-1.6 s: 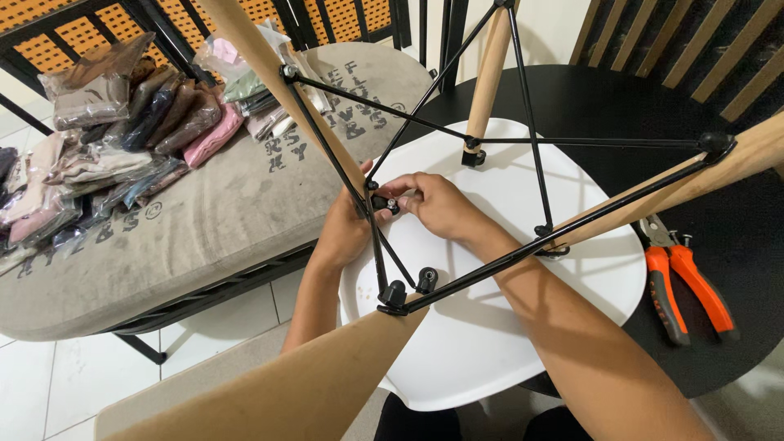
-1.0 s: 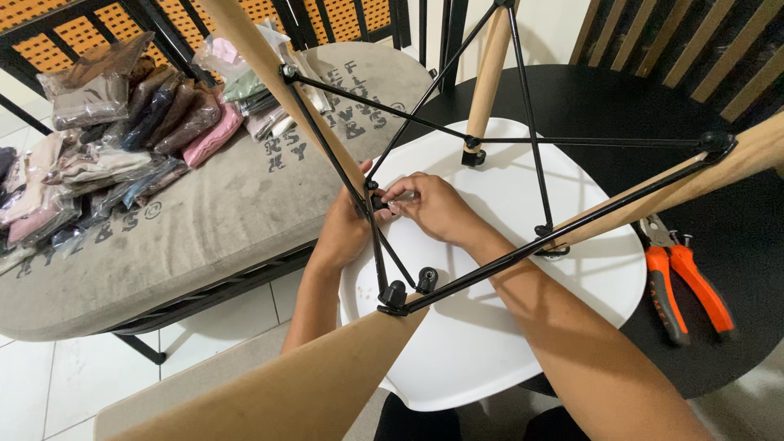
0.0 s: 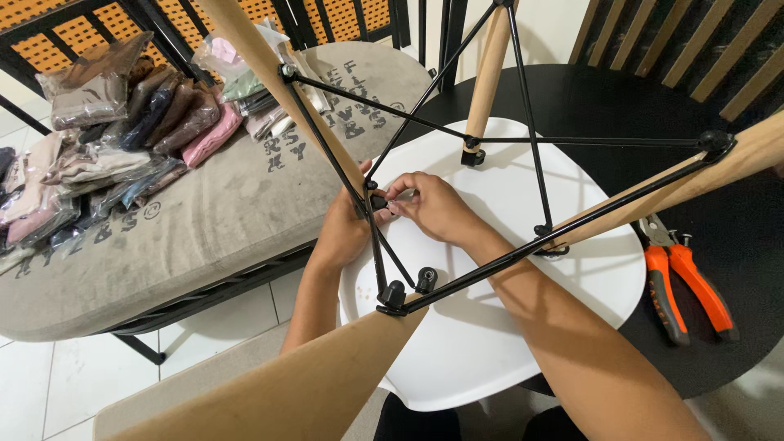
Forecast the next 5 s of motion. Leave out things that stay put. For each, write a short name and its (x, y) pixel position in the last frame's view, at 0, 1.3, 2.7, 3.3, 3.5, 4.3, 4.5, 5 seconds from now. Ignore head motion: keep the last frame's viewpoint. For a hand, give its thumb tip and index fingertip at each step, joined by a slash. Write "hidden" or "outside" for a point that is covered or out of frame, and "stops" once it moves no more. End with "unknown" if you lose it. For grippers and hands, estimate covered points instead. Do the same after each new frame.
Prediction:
wooden chair leg frame with black metal braces: (456, 184) (456, 185) (456, 184) (457, 185) (455, 185) (451, 180) (444, 175) (437, 176)
small silver hex key: (405, 195) (404, 196) (405, 195) (406, 197) (403, 197) (427, 213) stops
left hand: (397, 214)/(368, 163) (391, 215)/(369, 161) (398, 213)/(368, 164) (397, 214)/(367, 164) (398, 212)/(368, 163) (389, 213)/(366, 161) (386, 210)/(362, 159) (376, 207)/(357, 155)
right hand: (391, 206)/(391, 201) (397, 204)/(381, 195) (386, 208)/(391, 200) (387, 214)/(395, 197) (383, 216)/(395, 202) (401, 174)/(397, 170) (419, 189)/(421, 181) (541, 312)/(528, 298)

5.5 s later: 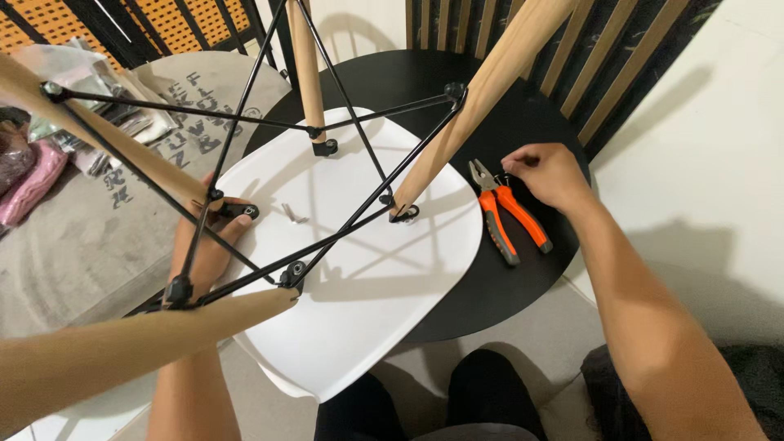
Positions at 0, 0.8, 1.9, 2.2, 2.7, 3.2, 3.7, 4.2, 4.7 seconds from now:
small silver hex key: (290, 213) (290, 213) (294, 212) (314, 222) (443, 231) (398, 192) (364, 162) (335, 138) (340, 137)
small silver screw: (506, 173) (503, 168) hidden hidden hidden hidden hidden (329, 142) (333, 143)
left hand: (248, 221)/(223, 181) (242, 217)/(205, 172) (257, 219)/(217, 179) (255, 219)/(216, 175) (250, 214)/(211, 175) (252, 225)/(213, 181) (250, 227)/(209, 181) (214, 232)/(197, 217) (309, 170)/(300, 144)
right hand: (507, 165)/(507, 162) (518, 155)/(503, 160) (305, 219)/(308, 219) (317, 219)/(324, 224) (455, 208)/(444, 223) (421, 129)/(407, 130) (341, 127)/(343, 131) (343, 132)/(340, 134) (343, 135)/(342, 133)

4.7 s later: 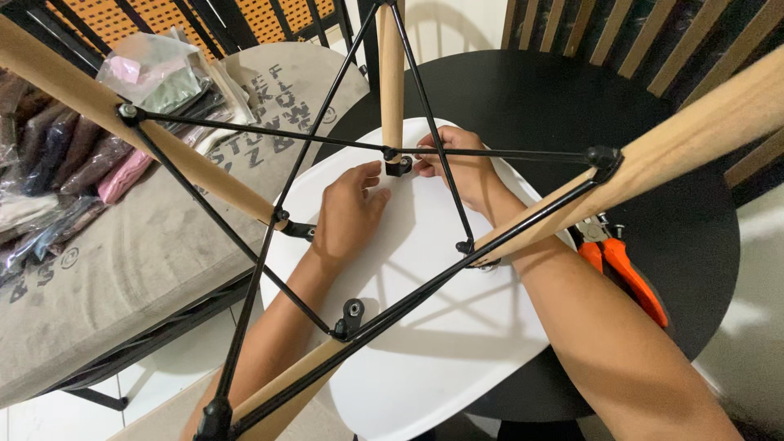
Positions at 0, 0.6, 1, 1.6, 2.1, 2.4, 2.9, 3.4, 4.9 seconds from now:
wooden chair leg frame with black metal braces: (370, 208) (368, 207) (365, 210) (364, 216) (369, 203) (363, 193) (341, 235) (273, 281) (260, 262)
white plastic chair seat: (412, 277) (412, 277) (412, 277) (412, 277) (412, 277) (412, 277) (412, 308) (383, 343) (382, 323)
small silver screw: (410, 159) (404, 155) (404, 157) hidden hidden hidden hidden hidden (447, 238)
left hand: (383, 193)/(377, 162) (379, 193)/(384, 153) (380, 193)/(385, 155) (380, 196)/(382, 155) (347, 253)/(345, 207) (319, 391)/(305, 333) (250, 402)/(223, 329) (137, 433)/(131, 354) outside
right hand: (423, 152)/(421, 150) (410, 140)/(413, 143) (410, 150)/(407, 147) (414, 142)/(420, 138) (524, 183)/(508, 180) (506, 177)/(493, 182) (492, 241)/(486, 234) (436, 324)/(429, 323) (449, 243)/(455, 237)

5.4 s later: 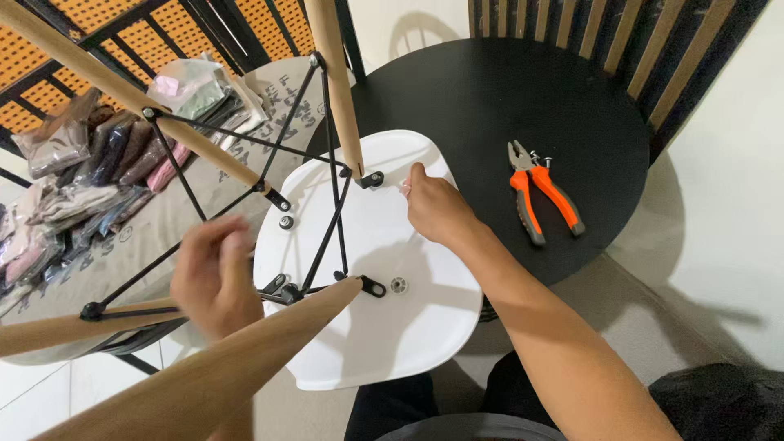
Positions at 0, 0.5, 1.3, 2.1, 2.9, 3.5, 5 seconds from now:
small silver screw: (404, 186) (405, 192) (374, 186) (371, 198) stops
left hand: (233, 241)/(237, 228) (395, 228)/(355, 205) (374, 234)/(350, 199) (379, 233)/(348, 200) (383, 233)/(351, 197) (384, 232)/(355, 201) (380, 231)/(350, 193)
right hand: (407, 188)/(416, 190) (414, 194)/(413, 187) (375, 181)/(381, 185) (370, 194)/(374, 192) (379, 193)/(378, 191) (378, 195)/(378, 190) (377, 199)/(376, 199)

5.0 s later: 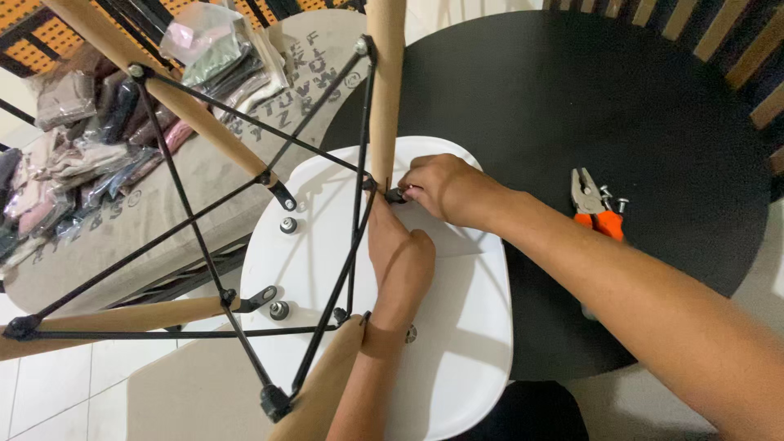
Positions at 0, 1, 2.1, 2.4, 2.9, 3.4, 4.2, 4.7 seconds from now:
right hand: (409, 194)/(407, 192) (414, 188)/(408, 192) (410, 165)/(393, 168) (407, 178)/(404, 176) (410, 187)/(410, 185) (409, 190)/(405, 186) (412, 182)/(392, 189) (418, 182)/(418, 172)

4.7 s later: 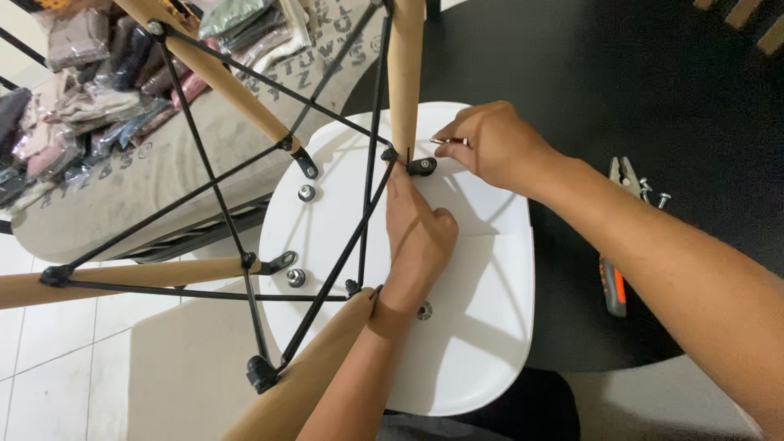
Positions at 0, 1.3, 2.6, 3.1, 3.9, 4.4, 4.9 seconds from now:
wooden chair leg frame with black metal braces: (274, 181) (276, 185) (273, 209) (270, 219) (281, 210) (279, 213) (276, 218)
small silver hex key: (446, 141) (464, 116) (445, 150) (439, 163) (443, 156) (451, 149) (451, 146)
left hand: (432, 212)/(397, 159) (432, 219)/(401, 168) (428, 217)/(391, 169) (427, 216)/(382, 164) (436, 217)/(394, 168) (446, 213)/(391, 170) (445, 226)/(390, 177)
right hand: (441, 152)/(441, 142) (468, 113)/(474, 117) (459, 151)/(460, 149) (444, 160)/(449, 163) (449, 159)/(454, 157) (457, 152)/(464, 155) (456, 147)/(459, 150)

